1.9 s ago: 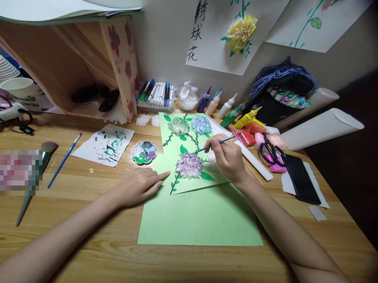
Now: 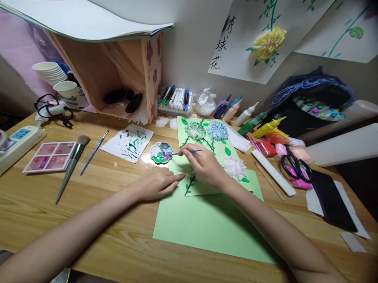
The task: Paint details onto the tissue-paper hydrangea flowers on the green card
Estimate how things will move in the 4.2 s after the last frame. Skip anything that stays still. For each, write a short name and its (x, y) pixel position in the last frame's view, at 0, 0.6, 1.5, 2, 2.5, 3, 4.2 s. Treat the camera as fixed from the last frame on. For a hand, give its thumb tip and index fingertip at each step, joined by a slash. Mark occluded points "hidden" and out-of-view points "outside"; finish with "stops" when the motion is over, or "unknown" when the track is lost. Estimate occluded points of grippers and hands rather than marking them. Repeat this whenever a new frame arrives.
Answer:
thin blue paintbrush: (187, 153) (189, 152) (190, 147) (214, 145) (260, 178) (259, 180) (264, 182)
right hand: (184, 151)/(179, 157) (186, 149)/(181, 158) (190, 143)/(184, 152) (219, 142)/(206, 145) (271, 175)/(261, 178) (263, 176)/(256, 180) (267, 179)/(256, 182)

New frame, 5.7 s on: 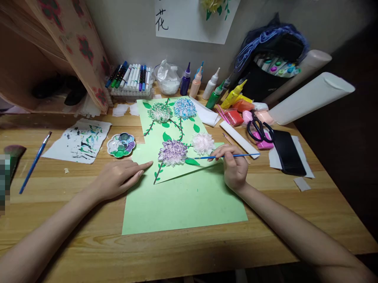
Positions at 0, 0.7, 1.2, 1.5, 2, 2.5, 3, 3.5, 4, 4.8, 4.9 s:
thin blue paintbrush: (224, 156) (220, 154) (222, 154) (223, 154) (225, 157) (224, 160) (225, 160) (224, 158) (223, 159) (138, 139) (133, 141)
right hand: (226, 152)/(217, 159) (224, 148)/(217, 154) (226, 148)/(218, 154) (227, 149)/(219, 155) (226, 152)/(218, 158) (225, 156)/(217, 162) (225, 156)/(217, 163) (225, 154)/(216, 161) (223, 154)/(215, 162) (131, 139)/(129, 149) (125, 140)/(129, 150)

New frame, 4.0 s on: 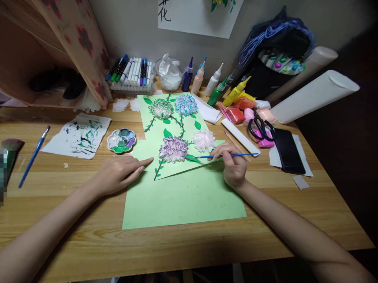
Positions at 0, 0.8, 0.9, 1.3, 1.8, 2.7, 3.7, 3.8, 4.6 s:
thin blue paintbrush: (224, 156) (139, 134) (134, 136) (134, 131) (237, 162) (228, 160) (223, 159) stops
right hand: (225, 151)/(216, 158) (132, 134)/(130, 144) (126, 135)/(129, 146) (127, 128)/(128, 141) (241, 156)/(223, 163) (232, 156)/(216, 165) (224, 155)/(211, 163) stops

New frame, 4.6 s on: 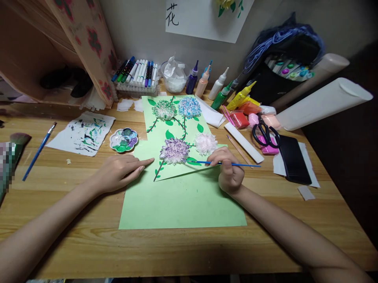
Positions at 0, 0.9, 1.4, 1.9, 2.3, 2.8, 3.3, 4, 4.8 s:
thin blue paintbrush: (224, 164) (228, 160) (172, 146) (132, 139) (138, 134) (220, 118) (205, 132) (205, 125) (207, 127)
right hand: (225, 159)/(211, 166) (233, 156)/(217, 164) (172, 145)/(162, 152) (127, 137)/(132, 145) (130, 132)/(133, 143) (214, 108)/(202, 130) (197, 127)/(200, 143) (196, 119)/(201, 132) (197, 119)/(202, 133)

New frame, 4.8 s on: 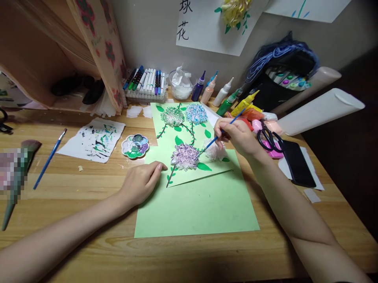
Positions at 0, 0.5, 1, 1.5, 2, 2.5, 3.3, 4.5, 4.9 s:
thin blue paintbrush: (221, 133) (217, 138) (218, 128) (153, 142) (196, 132) (220, 146) stops
right hand: (212, 126)/(216, 139) (211, 131)/(215, 144) (217, 117)/(213, 131) (148, 138)/(151, 150) (189, 125)/(186, 141) (211, 143)/(216, 159) (208, 143)/(214, 157) stops

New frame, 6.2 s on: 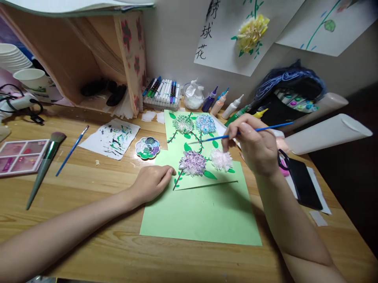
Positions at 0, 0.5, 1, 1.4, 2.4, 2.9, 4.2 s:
thin blue paintbrush: (239, 134) (164, 146) (169, 139) (169, 139) (167, 141) (186, 129) (231, 149)
right hand: (240, 123)/(232, 140) (157, 141)/(163, 154) (161, 136)/(165, 149) (162, 134)/(164, 148) (162, 135)/(165, 150) (185, 119)/(181, 135) (225, 139)/(222, 158)

